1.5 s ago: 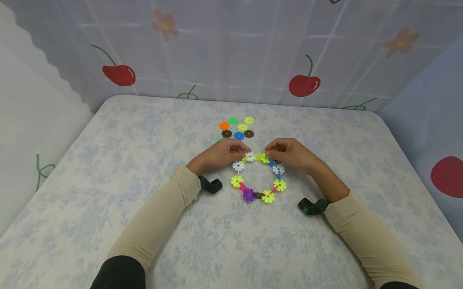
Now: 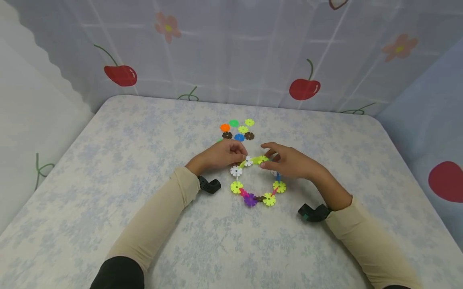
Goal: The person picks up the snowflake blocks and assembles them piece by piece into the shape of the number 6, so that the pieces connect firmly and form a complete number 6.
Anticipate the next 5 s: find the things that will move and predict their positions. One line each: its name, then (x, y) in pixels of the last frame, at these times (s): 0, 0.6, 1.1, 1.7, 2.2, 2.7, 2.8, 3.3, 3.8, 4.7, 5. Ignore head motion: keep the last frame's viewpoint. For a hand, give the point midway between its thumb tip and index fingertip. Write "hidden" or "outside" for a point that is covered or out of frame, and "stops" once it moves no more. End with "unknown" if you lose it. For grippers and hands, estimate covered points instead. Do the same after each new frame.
brown snowflake block: (250, 136) (250, 136) (255, 142) (261, 149) (257, 160) stops
neon yellow snowflake block: (250, 122) (250, 122) (250, 122) (250, 122) (250, 122) (250, 122) (250, 122) (250, 122) (250, 122) (259, 134) (267, 141)
left hand: (247, 158) (235, 165) (239, 160) (246, 160) (245, 164) (246, 164) (246, 164) (245, 164) (248, 160) stops
right hand: (262, 157) (259, 135) (259, 146) (263, 147) (263, 158) (262, 161) (261, 162) (260, 162) (260, 156) (264, 135) (270, 140)

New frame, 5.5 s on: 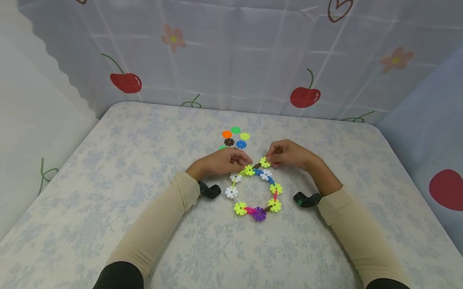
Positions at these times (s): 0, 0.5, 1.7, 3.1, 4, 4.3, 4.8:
right hand: (269, 159) (270, 161) (266, 160) (263, 159) (260, 160) (263, 150) (253, 134)

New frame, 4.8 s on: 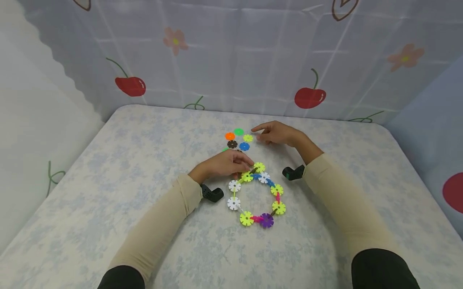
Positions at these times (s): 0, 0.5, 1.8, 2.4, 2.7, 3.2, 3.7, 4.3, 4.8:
neon yellow snowflake block: (248, 138) (252, 145) (262, 163) (260, 164) (260, 163) stops
blue snowflake block: (245, 146) (245, 146) (245, 146) (245, 146) (245, 146) (245, 146) (245, 148) (259, 149) (263, 156)
right hand: (256, 136) (256, 145) (266, 162) (265, 165) (264, 163) (262, 154) (248, 149) (263, 147) (267, 152)

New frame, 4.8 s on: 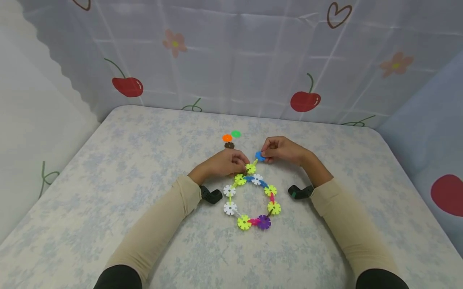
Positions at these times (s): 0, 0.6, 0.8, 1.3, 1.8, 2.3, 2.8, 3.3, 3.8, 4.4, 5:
brown snowflake block: (245, 174) (245, 173) (244, 174) (244, 176) (244, 178) (244, 179) (243, 179) (240, 181) stops
neon yellow snowflake block: (250, 169) (250, 168) (250, 168) (249, 170) (249, 172) (249, 173) (247, 173) (244, 175) stops
neon yellow snowflake block: (255, 162) (254, 162) (254, 162) (253, 163) (252, 165) (253, 166) (250, 166) (247, 168) stops
blue snowflake block: (260, 157) (258, 158) (258, 157) (256, 158) (255, 159) (255, 161) (253, 161) (250, 162) stops
green snowflake block: (236, 134) (236, 134) (236, 134) (236, 134) (236, 134) (236, 134) (236, 134) (236, 134) (237, 134) (247, 139) (256, 150)
right hand: (264, 154) (264, 156) (263, 156) (262, 157) (261, 159) (260, 160) (257, 159) (257, 149) (243, 135) (248, 141) (259, 148)

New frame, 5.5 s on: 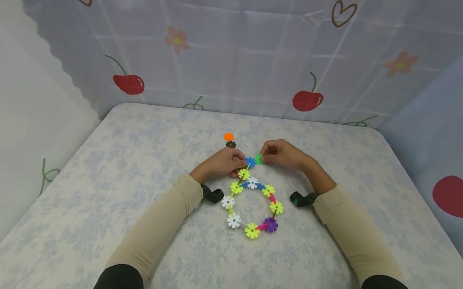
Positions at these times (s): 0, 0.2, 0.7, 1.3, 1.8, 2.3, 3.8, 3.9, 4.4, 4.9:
brown snowflake block: hidden hidden hidden hidden hidden (238, 153) (260, 154) (262, 156) stops

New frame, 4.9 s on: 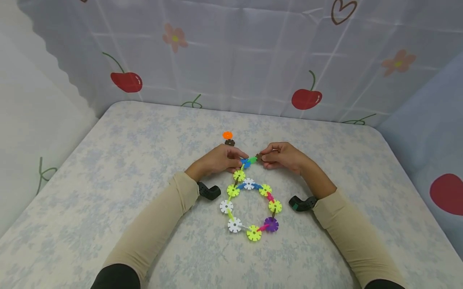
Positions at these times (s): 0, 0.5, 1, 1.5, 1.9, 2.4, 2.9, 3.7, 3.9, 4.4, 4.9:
neon yellow snowflake block: (242, 168) (242, 168) (242, 170) (241, 170) (235, 171) stops
blue snowflake block: (245, 163) (245, 163) (245, 165) (243, 165) (238, 166) stops
green snowflake block: (252, 160) (251, 159) (252, 160) (250, 161) (242, 161) stops
brown snowflake block: (259, 157) (257, 156) (257, 156) (256, 158) (248, 157) stops
dark brown snowflake block: (229, 143) (229, 143) (229, 143) (229, 143) (229, 143) (229, 143) (240, 147) (259, 158) (258, 160) (259, 160) (254, 161)
left hand: (247, 161) (246, 161) (247, 162) (246, 162) (239, 163) (237, 164) (238, 164) stops
right hand: (263, 157) (262, 157) (260, 158) (259, 158) (255, 154) (238, 140) (243, 146) (264, 157) (264, 160) (264, 163) (261, 164)

